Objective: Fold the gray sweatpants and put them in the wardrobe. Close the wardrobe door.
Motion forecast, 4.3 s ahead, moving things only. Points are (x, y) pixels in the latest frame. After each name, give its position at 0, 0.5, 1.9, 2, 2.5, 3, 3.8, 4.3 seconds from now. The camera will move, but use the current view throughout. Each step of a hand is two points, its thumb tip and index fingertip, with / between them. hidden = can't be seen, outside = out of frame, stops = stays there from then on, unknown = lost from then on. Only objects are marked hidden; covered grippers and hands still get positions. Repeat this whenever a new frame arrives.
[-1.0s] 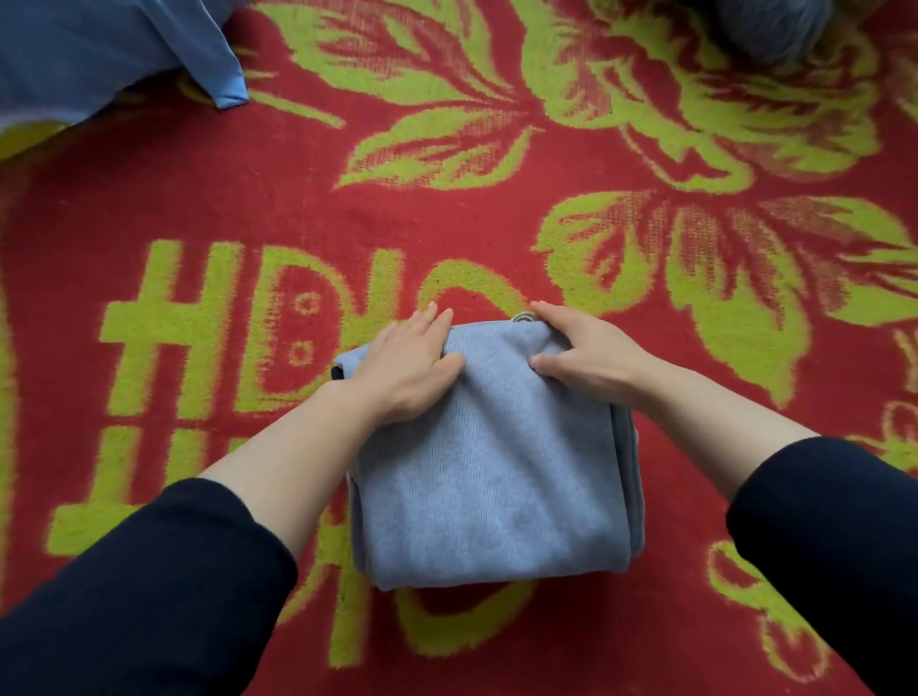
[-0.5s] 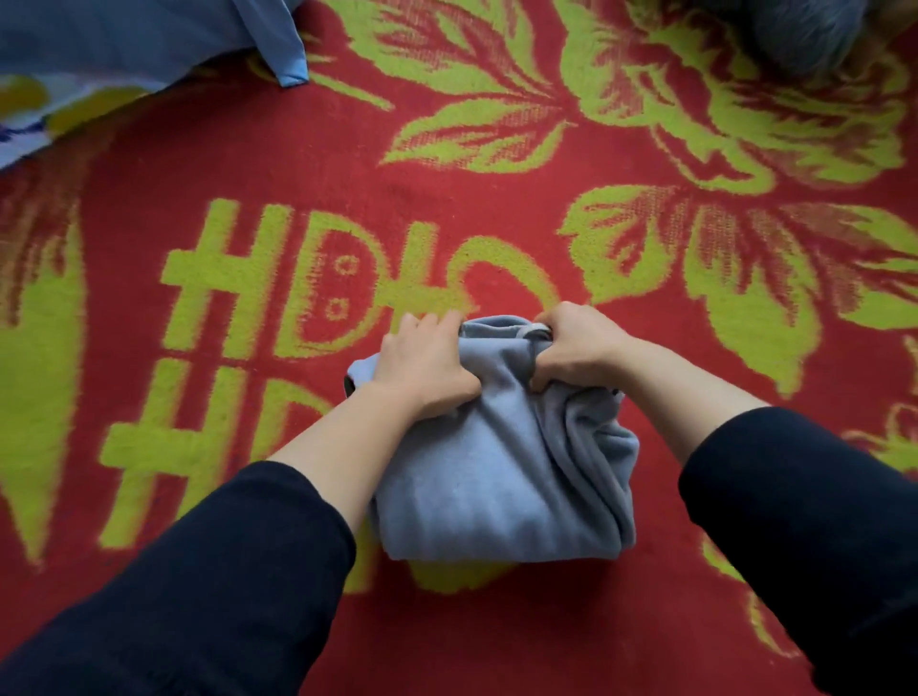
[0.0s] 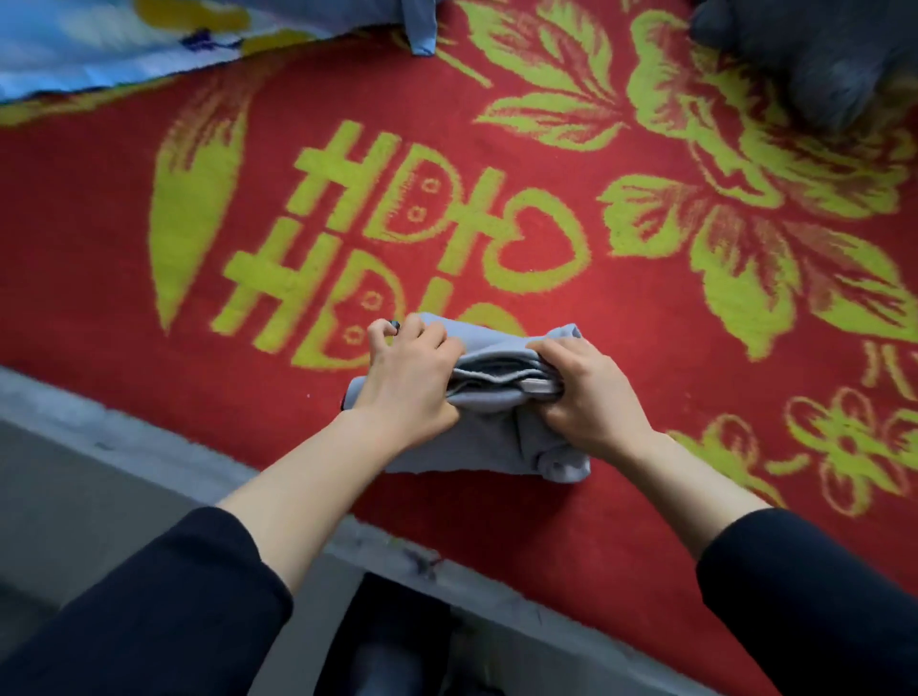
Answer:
folded gray sweatpants: (485, 405) outside outside outside outside outside outside outside
left hand: (436, 407)/(442, 376) outside outside outside outside outside outside unknown
right hand: (537, 391)/(524, 363) outside/(260, 650) outside outside outside outside outside unknown

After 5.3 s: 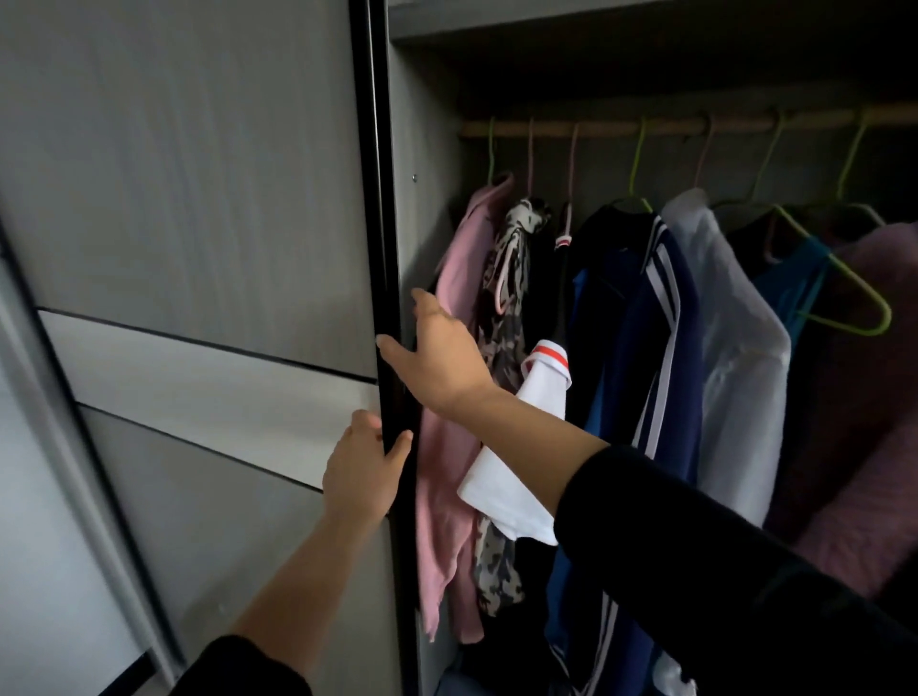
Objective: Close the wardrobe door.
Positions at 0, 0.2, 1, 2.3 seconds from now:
gray sliding wardrobe door with white stripe: (215, 395) (218, 391) (268, 412) (694, 512)
left hand: (403, 428)/(379, 434) (401, 430)/(376, 440) (461, 452)/(437, 460) outside
right hand: (383, 333)/(414, 294) (367, 308)/(397, 271) (438, 316)/(466, 309) outside

